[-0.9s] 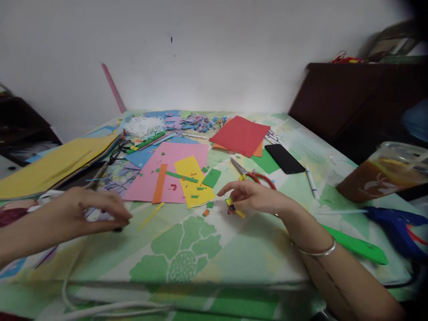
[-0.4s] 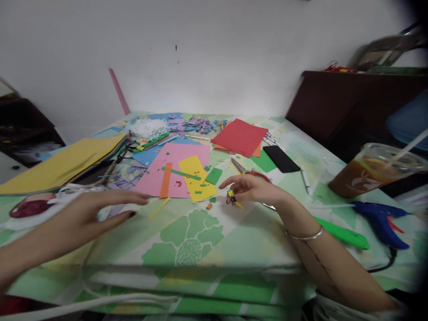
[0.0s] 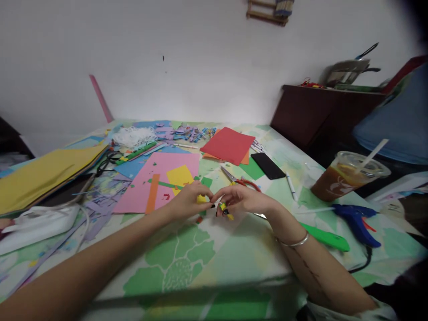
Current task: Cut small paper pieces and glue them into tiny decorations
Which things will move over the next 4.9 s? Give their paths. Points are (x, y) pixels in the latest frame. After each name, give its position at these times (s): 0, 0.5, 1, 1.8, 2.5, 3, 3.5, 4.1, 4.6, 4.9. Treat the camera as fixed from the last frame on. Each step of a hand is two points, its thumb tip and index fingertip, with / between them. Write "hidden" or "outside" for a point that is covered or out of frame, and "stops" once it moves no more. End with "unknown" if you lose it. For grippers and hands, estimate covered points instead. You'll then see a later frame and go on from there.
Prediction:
small yellow paper decoration: (223, 208) (222, 216) (223, 224) (222, 225) (222, 225) hidden hidden hidden hidden hidden
thin white paper strip: hidden hidden (202, 231) (197, 234) (197, 234) (197, 234) (197, 234) (199, 233) (207, 239) (205, 232)
small green paper piece: (203, 212) (203, 212) (203, 212) (203, 212) hidden hidden (204, 214) (208, 229) (207, 227) (207, 225)
left hand: (211, 204)/(213, 203) (203, 232)/(199, 228) (181, 236)/(179, 240) (197, 213)/(199, 218) (200, 210)/(202, 214) (197, 217)/(199, 221) (202, 217)/(200, 214) (199, 236)/(195, 236) (199, 237)/(195, 245) (197, 230)/(195, 236)
right hand: (228, 213)/(212, 205) (227, 221)/(209, 214) (230, 228)/(214, 214) (231, 216)/(221, 213) (217, 213)/(212, 210) (208, 218)/(207, 213) (212, 212)/(207, 214) (214, 226)/(211, 228) stops

